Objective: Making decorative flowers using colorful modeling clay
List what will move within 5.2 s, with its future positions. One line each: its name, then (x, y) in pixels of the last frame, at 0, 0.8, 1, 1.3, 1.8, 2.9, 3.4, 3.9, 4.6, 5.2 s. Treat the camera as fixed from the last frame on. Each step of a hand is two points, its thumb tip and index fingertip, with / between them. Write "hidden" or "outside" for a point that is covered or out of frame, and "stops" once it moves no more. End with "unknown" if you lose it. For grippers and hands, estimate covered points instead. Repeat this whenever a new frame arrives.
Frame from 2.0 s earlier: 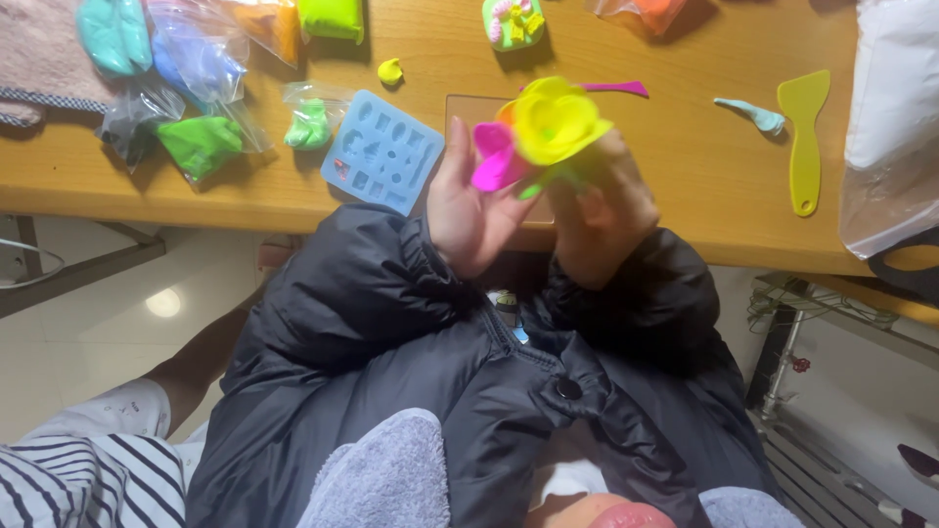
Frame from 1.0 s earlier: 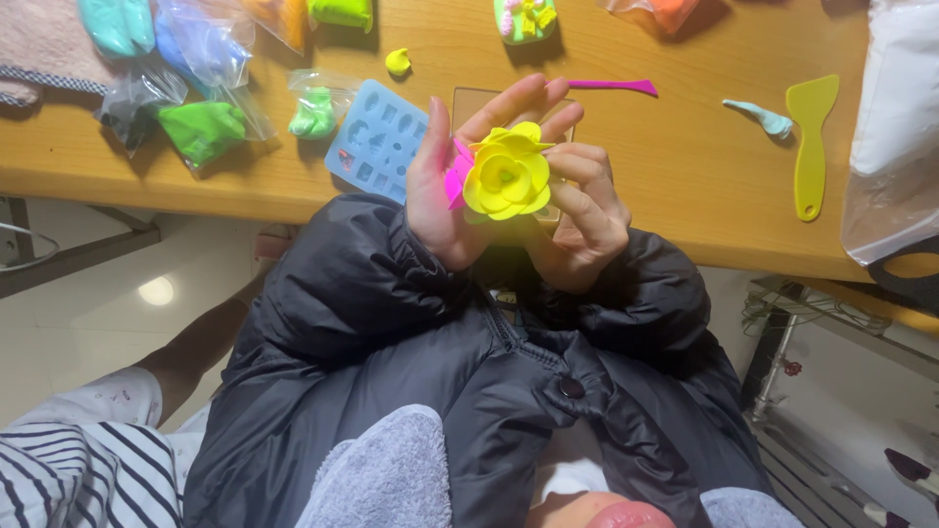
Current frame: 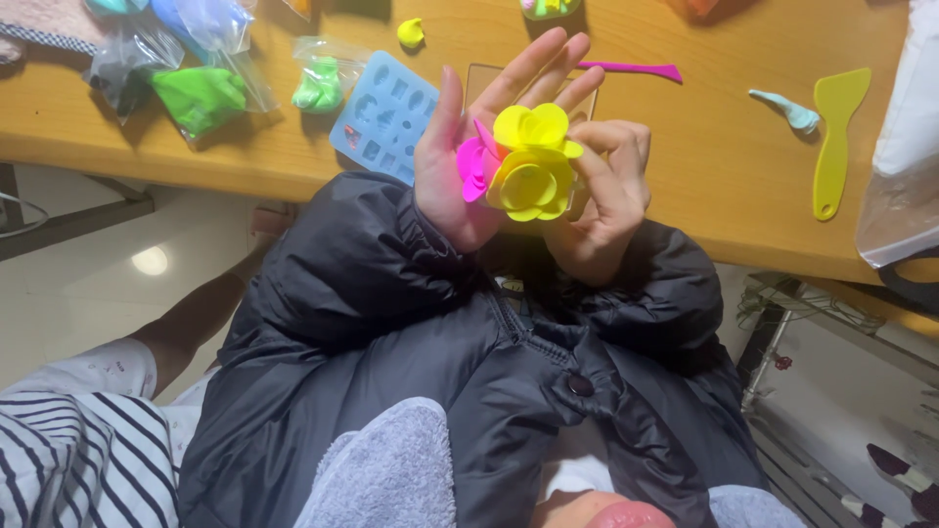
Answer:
bunch of yellow and pink clay flowers: (521, 161) (603, 149) (587, 138) (629, 132) (816, 92) (828, 9) outside (920, 4) (671, 97) (632, 62)
left hand: (454, 67)/(558, 37) (479, 89)/(595, 73) (476, 83)/(594, 70) (462, 85)/(558, 72) (493, 201)/(556, 182) (486, 185)/(534, 174) (484, 181)/(532, 169) (489, 179)/(536, 163) (628, 170)/(627, 125) (587, 127)/(600, 103)
right hand: (528, 179)/(552, 142) (666, 141)/(650, 153) (574, 150)/(610, 125) (616, 148)/(659, 144) (832, 87)/(867, 53) (863, 4)/outside outside (874, 41)/outside (615, 146)/(673, 71) (589, 139)/(642, 82)

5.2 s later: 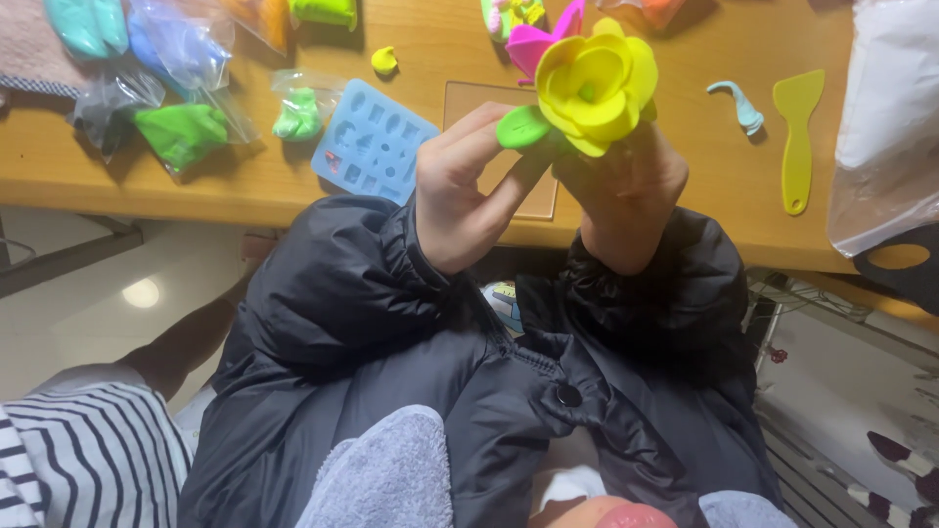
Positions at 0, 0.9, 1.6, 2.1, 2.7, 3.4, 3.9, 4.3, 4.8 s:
bunch of yellow and pink clay flowers: (582, 84) (565, 91) (572, 103) (594, 104) (595, 108) (578, 116) (580, 98) (581, 118) (579, 115)
left hand: (546, 145)/(555, 123) (534, 139)/(538, 122) (531, 144)/(543, 131) (556, 151)/(550, 130) (547, 157)/(554, 114) (547, 148)/(556, 100) (556, 152)/(552, 115) (548, 159)/(546, 131) (562, 165)/(546, 111)
right hand: (552, 156)/(595, 101) (598, 124)/(618, 76) (569, 139)/(584, 97) (577, 126)/(631, 86) (614, 121)/(610, 83) (570, 133)/(585, 117) (572, 137)/(568, 111) (559, 155)/(582, 157) (559, 149)/(568, 122)

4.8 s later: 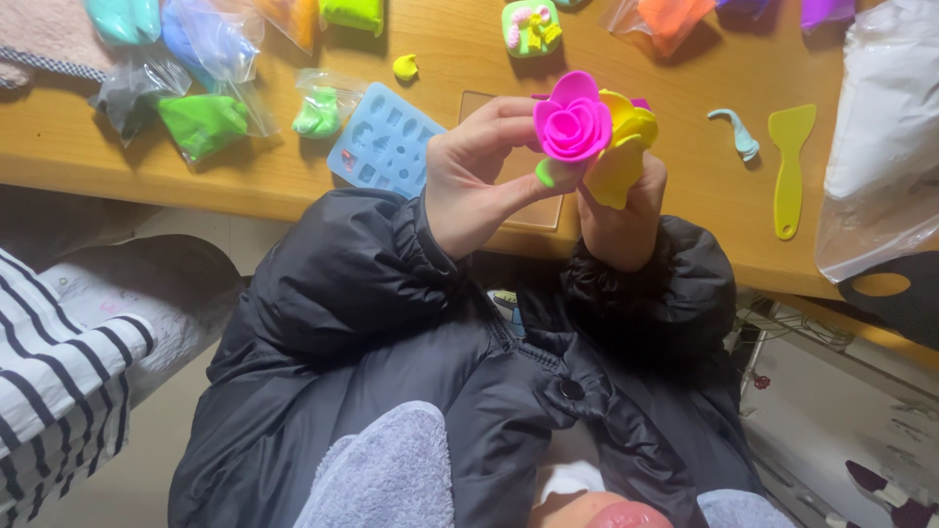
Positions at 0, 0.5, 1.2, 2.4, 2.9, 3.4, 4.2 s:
bunch of yellow and pink clay flowers: (591, 132) (589, 147) (617, 175) (578, 134) (570, 130) (561, 132) (564, 139)
left hand: (573, 178)/(562, 127) (568, 186)/(564, 119) (590, 204)/(580, 162) (555, 160)/(563, 146) (543, 157)/(551, 141) (541, 161)/(558, 131) (542, 155)/(555, 141)
right hand: (569, 164)/(579, 139) (569, 171)/(585, 183) (585, 179)/(616, 121) (575, 161)/(587, 168) (583, 171)/(580, 188) (581, 189)/(572, 201) (550, 156)/(564, 153)

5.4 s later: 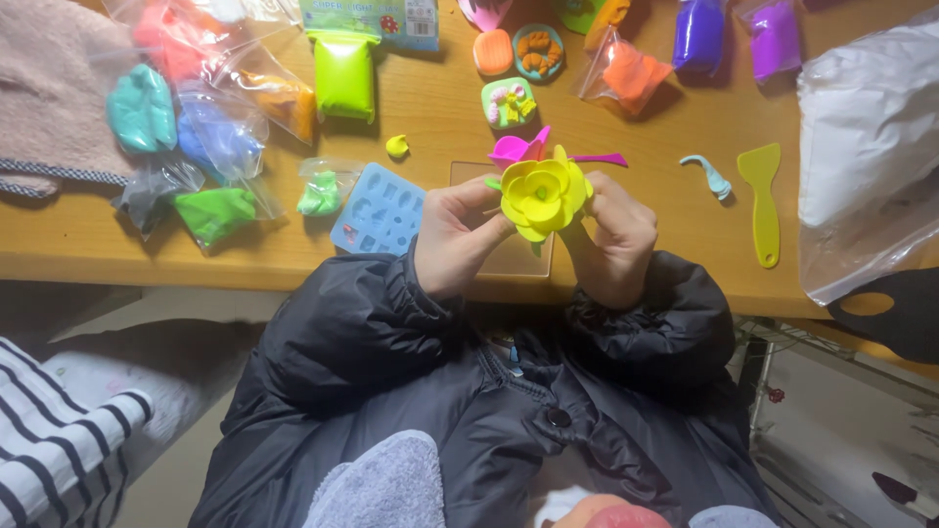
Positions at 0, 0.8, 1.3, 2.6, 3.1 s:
bunch of yellow and pink clay flowers: (540, 186) (526, 183) (531, 185) (665, 158) (666, 144)
left hand: (535, 209)/(539, 185) (522, 201)/(530, 186) (528, 206)/(529, 179) (471, 238)/(480, 224) (451, 250)/(466, 234)
right hand: (548, 198)/(559, 213) (548, 209)/(557, 203) (548, 210)/(558, 203) (661, 168)/(678, 150) (660, 143)/(676, 125)

